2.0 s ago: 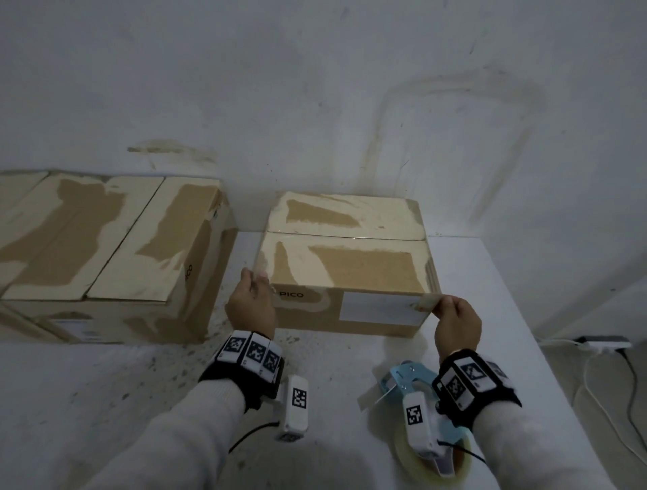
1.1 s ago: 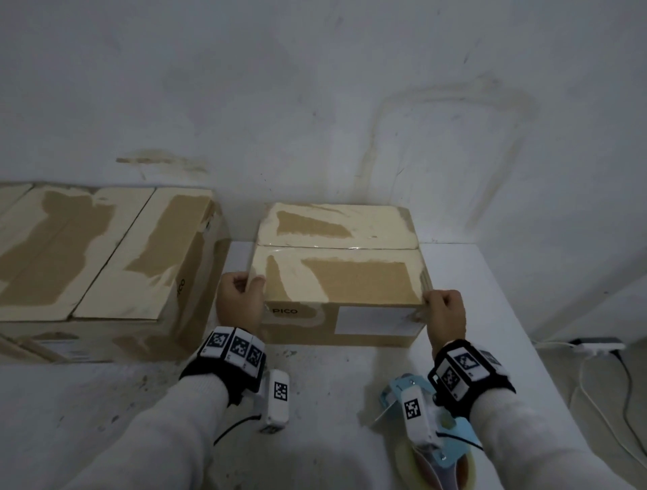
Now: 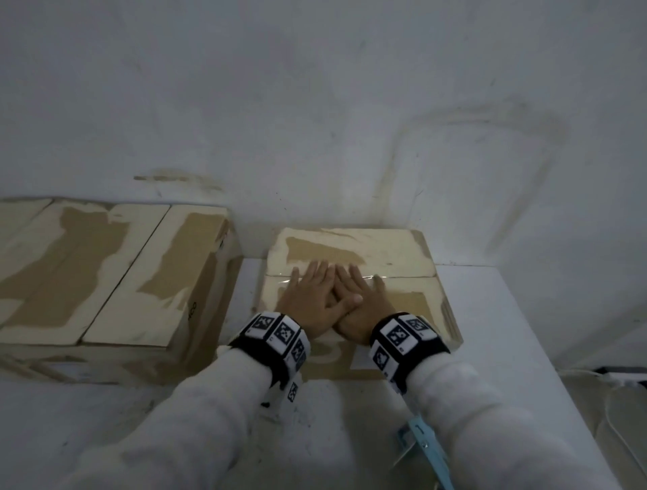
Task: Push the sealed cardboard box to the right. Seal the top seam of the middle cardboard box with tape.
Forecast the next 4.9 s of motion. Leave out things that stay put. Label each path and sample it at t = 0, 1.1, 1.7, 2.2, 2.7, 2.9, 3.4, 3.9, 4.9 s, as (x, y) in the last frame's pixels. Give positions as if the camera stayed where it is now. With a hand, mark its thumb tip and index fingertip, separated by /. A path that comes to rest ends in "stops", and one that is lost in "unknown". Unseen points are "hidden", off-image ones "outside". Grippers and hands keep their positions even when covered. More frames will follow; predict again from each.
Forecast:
cardboard box with torn surface: (354, 298) (356, 300) (440, 290) (440, 284) (461, 281) stops
cardboard box with torn surface: (136, 291) (136, 291) (136, 291) (136, 291) (136, 291) (136, 291) (171, 285) (211, 301) (257, 327)
blue tape dispenser with clear tape roll: (427, 455) (427, 455) (427, 455) (427, 455) (427, 455) hidden hidden hidden (442, 467)
left hand: (356, 298)/(334, 264) (336, 354)/(317, 274) (448, 332)/(420, 263) (454, 327)/(424, 261) (329, 314)/(305, 262) (218, 342)/(200, 268) (133, 369)/(140, 299) (247, 375)/(233, 312) (346, 404)/(316, 341)
right hand: (324, 307)/(327, 271) (395, 359)/(405, 286) (500, 336)/(501, 272) (500, 329)/(502, 270) (328, 327)/(324, 289) (212, 346)/(210, 300) (171, 353)/(161, 307) (281, 353)/(261, 326) outside/(468, 434)

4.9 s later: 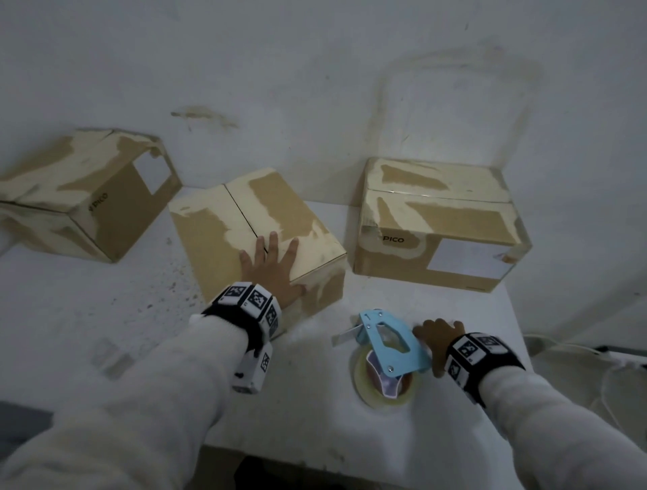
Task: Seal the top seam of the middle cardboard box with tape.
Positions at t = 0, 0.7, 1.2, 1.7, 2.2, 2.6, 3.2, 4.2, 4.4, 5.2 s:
cardboard box with torn surface: (260, 248) (246, 240) (272, 271) (272, 271) (272, 271) (272, 271) (267, 270) (265, 273) (262, 266) (227, 226)
blue tape dispenser with clear tape roll: (389, 359) (367, 229) (260, 156) (198, 154) (205, 149) (204, 150) (203, 151) (216, 176) (244, 206) (233, 191)
left hand: (308, 284)/(292, 238) (299, 271)/(277, 237) (195, 137)/(235, 183) (188, 161)/(199, 175) (187, 152)/(190, 155) (199, 174)/(201, 175) (199, 184)/(207, 180) (196, 185)/(211, 175) (196, 187)/(212, 174) (244, 265)/(209, 213)
right hand: (433, 374)/(414, 336) (366, 275)/(372, 272) (249, 179)/(257, 207) (175, 195)/(203, 203) (198, 187)/(209, 204) (203, 184)/(214, 201) (207, 188)/(211, 198) (219, 214)/(228, 222) (244, 247)/(246, 251) (233, 230)/(241, 241)

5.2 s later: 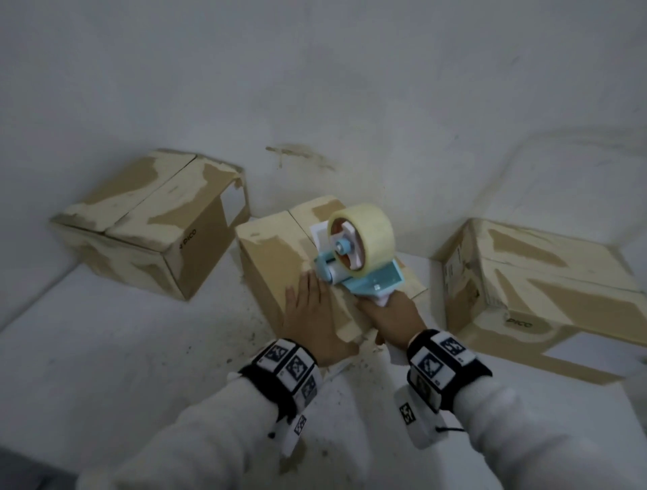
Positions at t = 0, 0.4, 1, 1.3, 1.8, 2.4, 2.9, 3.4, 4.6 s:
cardboard box with torn surface: (313, 278) (314, 282) (315, 278) (319, 281) (323, 276) (322, 269) (334, 292) (330, 298) (332, 290)
blue tape dispenser with clear tape roll: (359, 258) (407, 311) (413, 312) (441, 348) (438, 358) (453, 352) (471, 313) (403, 274) (372, 284)
left hand: (364, 345)/(320, 275) (363, 343)/(322, 278) (363, 342)/(373, 302) (363, 343)/(376, 301) (381, 321)/(373, 283) (383, 327)/(370, 283) (351, 374)/(355, 318) (312, 241)/(325, 261) (265, 254)/(259, 248)
right hand: (358, 304)/(363, 316) (406, 363)/(410, 367) (412, 369)/(424, 371) (438, 410)/(455, 410) (432, 421)/(442, 416) (450, 412)/(469, 420) (462, 374)/(480, 381) (394, 335)/(404, 328) (366, 340)/(378, 343)

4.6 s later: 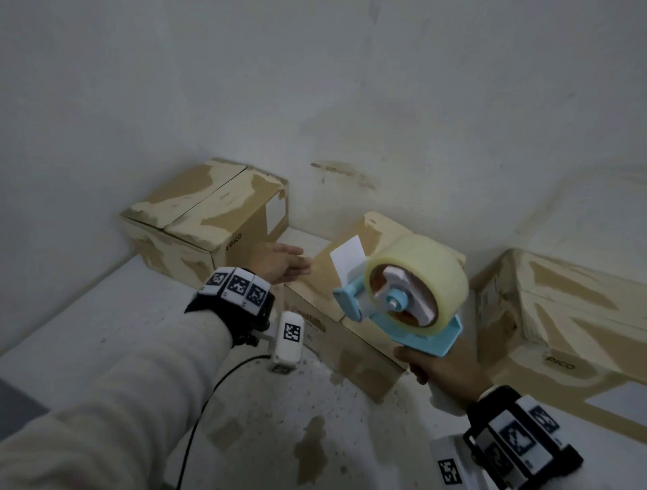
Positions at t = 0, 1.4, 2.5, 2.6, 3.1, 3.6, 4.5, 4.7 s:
cardboard box with torn surface: (364, 303) (363, 290) (382, 301) (383, 302) (391, 306) (395, 309) stops
blue tape dispenser with clear tape roll: (409, 300) (382, 315) (444, 359) (457, 371) (469, 392) (496, 405) (462, 390) (486, 392)
left hand: (306, 261)/(301, 255) (285, 284)/(277, 288) (341, 312)/(309, 266) (343, 313)/(310, 266) (362, 321)/(358, 281) (411, 365)/(394, 315) (404, 370)/(383, 318) (409, 369)/(381, 322)
right hand: (398, 354)/(412, 358) (377, 358)/(384, 357) (450, 416)/(462, 414) (470, 433)/(480, 429) (481, 449)/(480, 428) (509, 465)/(514, 453) (467, 457)/(479, 453) (487, 455)/(502, 452)

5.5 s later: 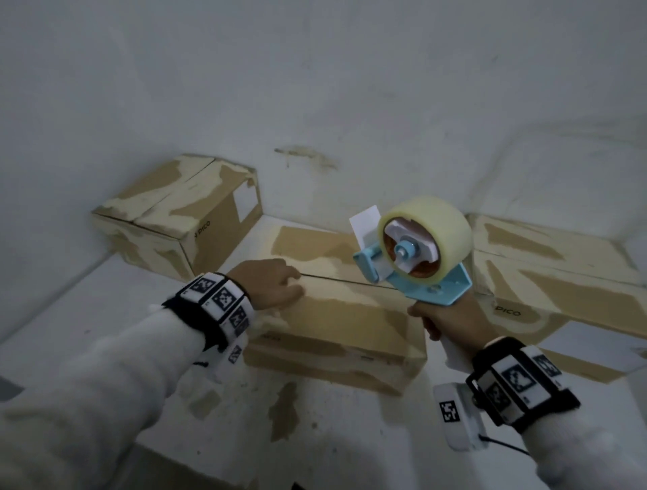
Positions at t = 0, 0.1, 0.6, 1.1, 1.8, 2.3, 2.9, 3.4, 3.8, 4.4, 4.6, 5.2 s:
cardboard box with torn surface: (339, 308) (340, 306) (328, 291) (328, 291) (328, 291) (328, 291) (334, 255) (326, 247) (330, 265) (342, 274) (343, 269) (333, 268)
blue tape dispenser with clear tape roll: (420, 256) (425, 249) (470, 267) (464, 293) (422, 280) (430, 234) (430, 235) (425, 234) (425, 228) (474, 320) (468, 318) (468, 304)
left hand: (305, 294)/(302, 275) (334, 248)/(329, 254) (405, 201)/(411, 244) (417, 249)/(418, 250) (375, 212)/(380, 188) (386, 210)/(387, 186) (382, 219)/(381, 198) (383, 213)/(384, 215) (383, 232)/(384, 218) (380, 236)/(385, 219) (384, 237)/(388, 211) (410, 307)/(421, 277)
right hand: (412, 311)/(425, 308) (412, 306)/(425, 301) (428, 308)/(438, 307) (421, 333)/(428, 340) (409, 310)/(416, 310) (410, 270)/(418, 263) (406, 270)/(415, 259) (406, 267)/(418, 258) (411, 270)/(419, 265) (452, 367)/(461, 368) (450, 368)/(458, 366) (450, 358)/(457, 358)

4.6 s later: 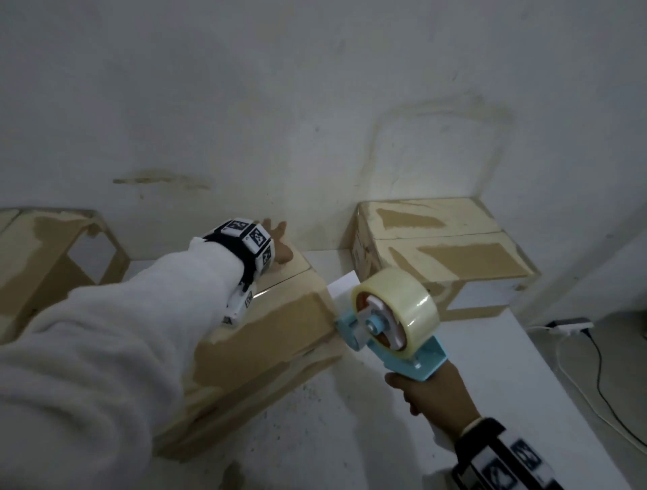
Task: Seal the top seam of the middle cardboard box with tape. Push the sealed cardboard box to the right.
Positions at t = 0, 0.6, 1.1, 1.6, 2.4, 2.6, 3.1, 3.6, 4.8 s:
cardboard box with torn surface: (248, 338) (235, 342) (249, 359) (242, 344) (252, 350) (258, 354) (261, 346) (257, 336) (206, 326)
blue tape dispenser with clear tape roll: (392, 323) (389, 311) (410, 330) (393, 332) (409, 344) (393, 375) (354, 448) (332, 446) (335, 441)
left hand: (285, 256)/(281, 224) (335, 326)/(336, 289) (341, 315)/(338, 285) (344, 310)/(336, 280) (347, 318)/(335, 277) (352, 320)/(326, 272) (353, 314)/(332, 277) (346, 324)/(318, 269) (171, 339)/(133, 305)
right hand: (392, 382)/(398, 379) (390, 374)/(396, 372) (417, 399)/(424, 393) (389, 394)/(404, 396) (407, 405)/(422, 405) (422, 418)/(421, 401) (389, 439)/(365, 407) (362, 414)/(338, 379) (326, 308)/(335, 286)

